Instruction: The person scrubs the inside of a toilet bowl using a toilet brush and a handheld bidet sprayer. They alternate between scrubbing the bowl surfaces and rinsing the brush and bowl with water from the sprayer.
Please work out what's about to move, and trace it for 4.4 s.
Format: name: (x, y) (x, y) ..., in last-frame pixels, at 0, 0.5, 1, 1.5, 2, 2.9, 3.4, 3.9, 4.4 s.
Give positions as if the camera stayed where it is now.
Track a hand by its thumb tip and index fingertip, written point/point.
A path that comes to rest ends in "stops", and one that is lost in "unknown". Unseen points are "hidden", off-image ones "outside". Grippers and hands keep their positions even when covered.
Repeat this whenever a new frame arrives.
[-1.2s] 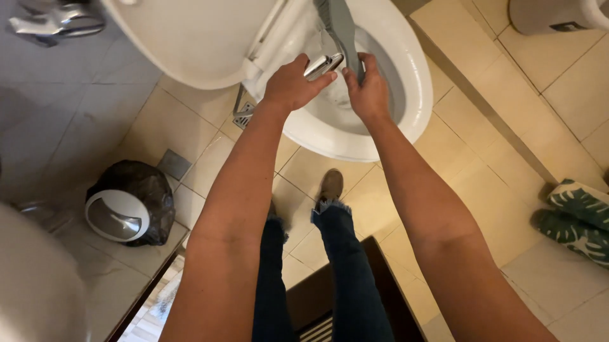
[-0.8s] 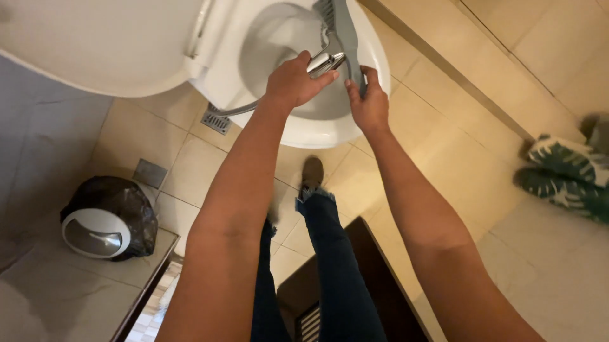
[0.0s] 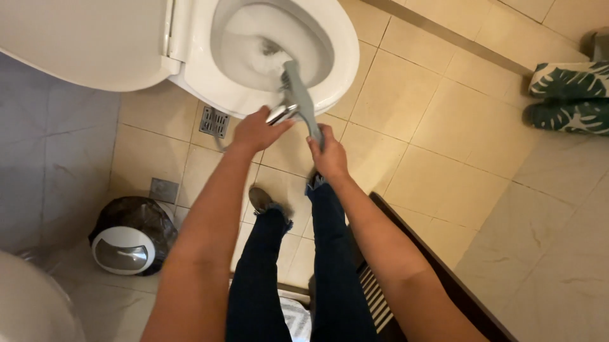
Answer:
grey toilet brush: (302, 99) (347, 89) (273, 106) (331, 93) (337, 92) (349, 62) (259, 44) (233, 79) (244, 88)
chrome handheld bidet sprayer: (281, 112) (323, 116) (250, 129) (300, 130) (308, 127) (327, 94) (199, 68) (207, 114) (233, 116)
left hand: (295, 121)/(271, 117) (334, 129)/(312, 113) (263, 138)/(240, 126) (310, 142)/(293, 128) (316, 139)/(298, 125) (340, 103)/(317, 97) (217, 75)/(196, 79) (213, 121)/(202, 113) (237, 126)/(234, 111)
right hand: (308, 139)/(317, 127) (350, 125)/(360, 113) (284, 142)/(294, 129) (338, 129)/(343, 123) (343, 130)/(354, 117) (372, 92)/(374, 74) (287, 81)/(292, 64) (250, 109)/(262, 98) (271, 115)/(283, 110)

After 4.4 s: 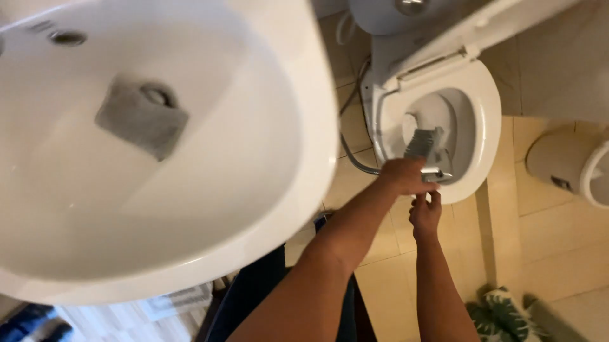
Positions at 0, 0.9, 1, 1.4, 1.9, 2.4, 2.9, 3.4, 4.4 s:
grey toilet brush: (423, 152) (428, 177) (436, 189) (433, 187) (447, 195) (462, 174) (459, 118) (443, 174) (471, 190)
chrome handheld bidet sprayer: (432, 174) (416, 180) (414, 186) (417, 195) (432, 192) (430, 189) (427, 176) (435, 193) (432, 181)
left hand: (441, 188)/(424, 166) (426, 190)/(404, 175) (423, 199)/(401, 184) (428, 207)/(404, 188) (440, 207)/(416, 186) (440, 205)/(417, 184) (436, 188)/(412, 174) (441, 205)/(421, 191) (442, 196)/(416, 178)
right hand: (424, 184)/(426, 186) (420, 204)/(424, 205) (427, 212)/(432, 213) (425, 215)/(432, 211) (440, 221)/(446, 216) (465, 193)/(471, 186) (472, 143)/(467, 126) (451, 186)/(457, 180) (454, 216)/(460, 215)

